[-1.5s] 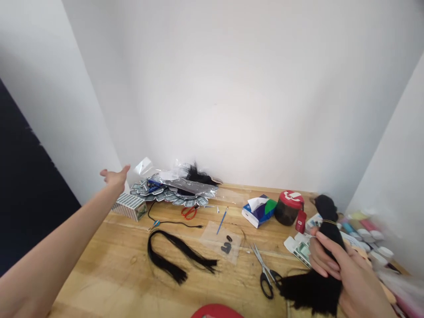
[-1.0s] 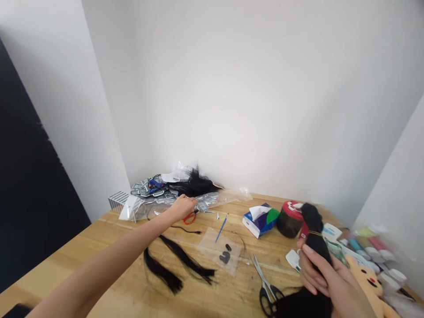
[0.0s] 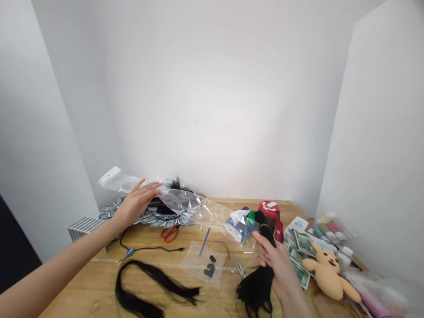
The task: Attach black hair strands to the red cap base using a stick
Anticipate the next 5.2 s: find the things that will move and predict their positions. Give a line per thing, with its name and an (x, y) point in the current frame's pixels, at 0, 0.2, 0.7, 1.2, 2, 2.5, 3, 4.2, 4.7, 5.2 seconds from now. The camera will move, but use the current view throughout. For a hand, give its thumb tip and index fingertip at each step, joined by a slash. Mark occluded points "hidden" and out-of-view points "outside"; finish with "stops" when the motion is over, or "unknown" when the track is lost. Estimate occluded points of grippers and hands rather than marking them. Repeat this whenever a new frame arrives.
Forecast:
thick black hair bundle: (262, 265) (254, 265) (232, 257) (220, 257) (203, 255) (193, 250) (187, 245) (193, 202) (192, 186) (193, 181)
long clear plastic sleeve: (179, 201) (196, 204) (182, 211) (165, 209) (155, 216) (147, 221) (124, 223) (154, 220) (170, 203) (189, 187)
left hand: (161, 195)/(163, 192) (175, 190)/(173, 181) (214, 236)/(216, 237) (202, 246)/(198, 238) (192, 254)/(193, 238) (181, 243)/(187, 251) (139, 231)/(151, 231) (176, 200)/(183, 203) (175, 174)/(175, 174) (173, 197)/(214, 202)
right hand: (255, 231)/(253, 237) (248, 230)/(245, 236) (220, 237)/(217, 243) unknown

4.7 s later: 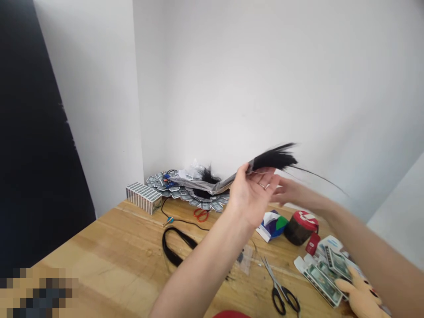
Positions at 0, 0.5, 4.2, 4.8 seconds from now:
thick black hair bundle: (238, 178) (237, 173) (212, 184) (212, 184)
long clear plastic sleeve: (215, 188) (232, 178) (204, 179) (204, 179)
thin black hair strand: (170, 229) (170, 229) (180, 224) (189, 223)
left hand: (249, 164)/(258, 166) (276, 188)/(329, 204) (186, 227)/(187, 221) (192, 220)/(187, 230)
right hand: (263, 185)/(259, 179) (253, 143)/(251, 148) unknown

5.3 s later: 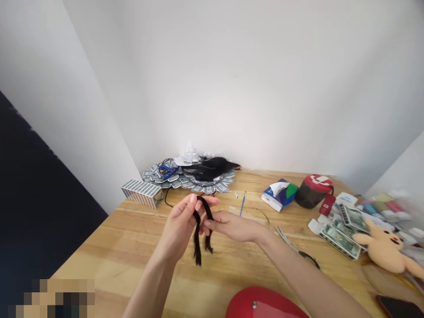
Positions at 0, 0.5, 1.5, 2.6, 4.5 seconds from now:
thin black hair strand: (200, 201) (227, 218) (242, 223) (237, 226) (223, 215)
left hand: (196, 194)/(202, 210) (230, 206)/(225, 223) (241, 224)/(245, 235) (232, 228)/(235, 237) (216, 220)/(224, 225)
right hand: (199, 229)/(197, 233) (230, 217)/(226, 207) (238, 219)/(237, 221) (291, 246)/(291, 247) unknown

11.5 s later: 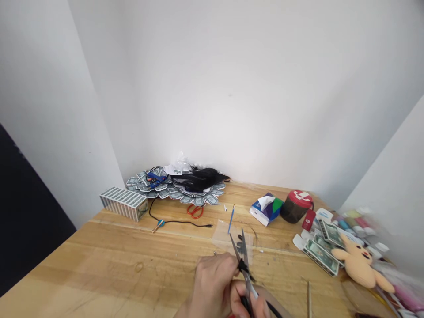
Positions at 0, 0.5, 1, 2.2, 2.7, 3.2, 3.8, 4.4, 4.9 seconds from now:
thin black hair strand: (240, 265) (240, 264) (241, 265) (243, 269) (246, 278) (221, 240) (220, 240) (204, 274) (129, 256)
black-handled scissors: hidden hidden (250, 284) (252, 285) (253, 288) (274, 273) (285, 265) stops
left hand: (243, 278)/(232, 288) (235, 271)/(234, 288) (244, 277)/(235, 290) (245, 278)/(234, 295) (248, 280)/(237, 296) (223, 241)/(224, 256) (228, 244)/(222, 249) (200, 227)/(193, 241) (108, 222)/(98, 236)

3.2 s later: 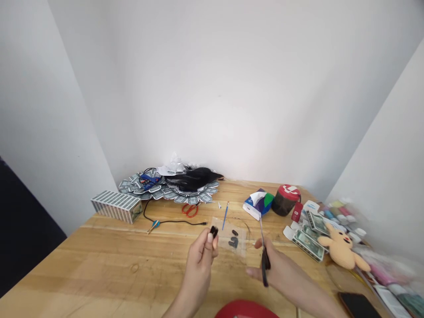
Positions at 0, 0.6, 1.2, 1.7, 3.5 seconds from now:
thin black hair strand: (212, 234) (211, 234) (197, 267) (122, 255) (181, 243)
black-handled scissors: (262, 262) (275, 255) stops
left hand: (214, 234)/(216, 249) (218, 237)/(214, 243) (191, 222)/(185, 237) (100, 224)/(89, 237) (177, 210)/(174, 223)

